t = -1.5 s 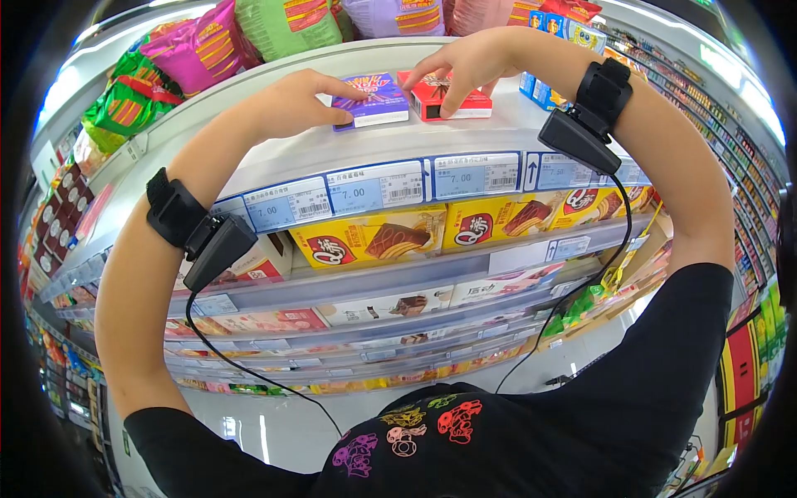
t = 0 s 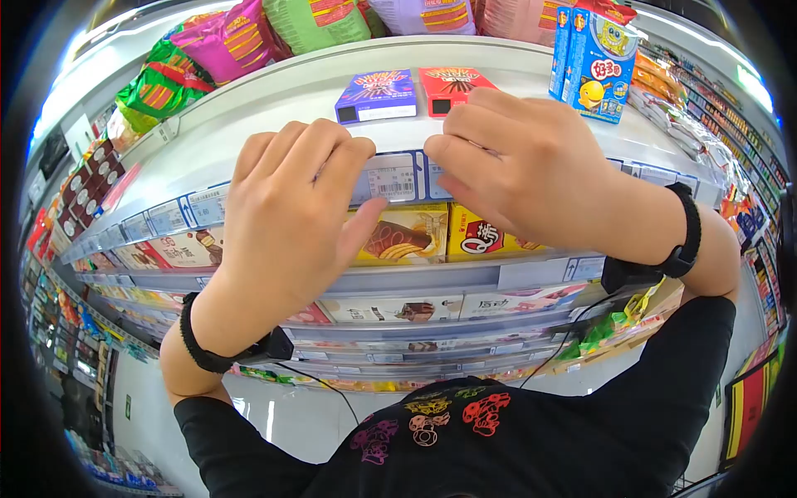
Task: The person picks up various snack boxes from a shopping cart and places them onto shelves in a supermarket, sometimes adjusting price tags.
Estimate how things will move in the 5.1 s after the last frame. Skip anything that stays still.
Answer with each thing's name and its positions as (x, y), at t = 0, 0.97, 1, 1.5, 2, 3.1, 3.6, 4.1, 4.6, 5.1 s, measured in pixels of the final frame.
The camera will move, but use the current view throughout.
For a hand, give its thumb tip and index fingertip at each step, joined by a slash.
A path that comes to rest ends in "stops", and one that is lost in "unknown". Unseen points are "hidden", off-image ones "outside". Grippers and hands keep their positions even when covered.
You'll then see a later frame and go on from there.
blue and white 7.00 price tag: (380, 178) (380, 178) (380, 178) (380, 178) (380, 178) (355, 183) (352, 185) (340, 181) stops
blue and white 7.00 price tag with arrow: (438, 178) (438, 178) (438, 178) (438, 178) (438, 178) (438, 178) (438, 178) (457, 175) (450, 176) (470, 177)
left hand: (358, 204)/(369, 156) (376, 206)/(387, 154) (375, 206)/(387, 154) (376, 206)/(396, 158) (379, 202)/(408, 152) (358, 192)/(390, 148) (359, 180)/(404, 151) (359, 181)/(391, 154) (370, 189)/(389, 160) (363, 184)/(383, 163)
right hand: (464, 175)/(454, 153) (478, 197)/(465, 161) (477, 194)/(466, 157) (484, 184)/(478, 151) (484, 186)/(478, 154) (486, 191)/(477, 157) (486, 192)/(476, 159) (482, 191)/(470, 157) (483, 192)/(451, 149) (517, 175)/(461, 147)

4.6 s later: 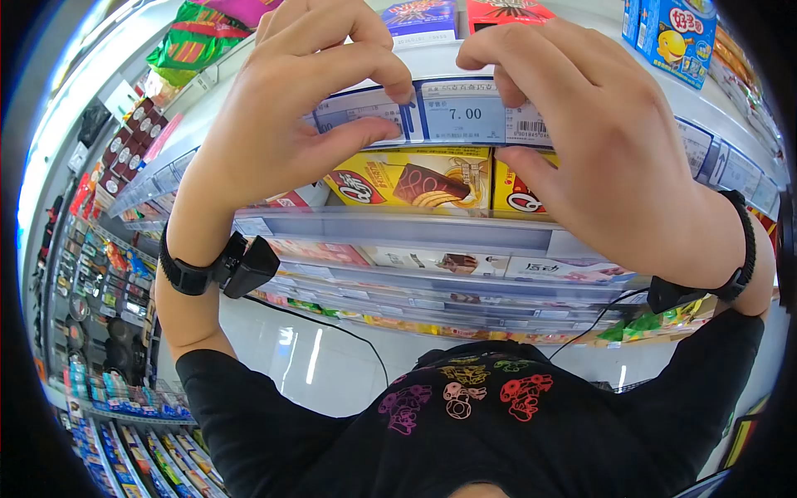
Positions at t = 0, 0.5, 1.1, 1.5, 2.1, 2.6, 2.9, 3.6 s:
blue and white 7.00 price tag: (357, 115) (362, 115) (352, 121) (353, 118) (337, 126) (321, 124) (341, 119) (355, 121)
blue and white 7.00 price tag with arrow: (481, 113) (503, 116) stops
left hand: (379, 128)/(396, 91) (371, 123)/(388, 94) (351, 128)/(372, 96) (339, 109)/(382, 89) (318, 127)/(358, 104) (290, 136)/(309, 106) (285, 133)/(310, 102) (264, 162)/(294, 111)
right hand: (532, 140)/(476, 74) (578, 121)/(487, 69) (592, 123)/(504, 75) (569, 109)/(494, 61) (501, 96)/(426, 62) (402, 97)/(366, 88) (433, 84)/(397, 81) (469, 77)/(437, 83)

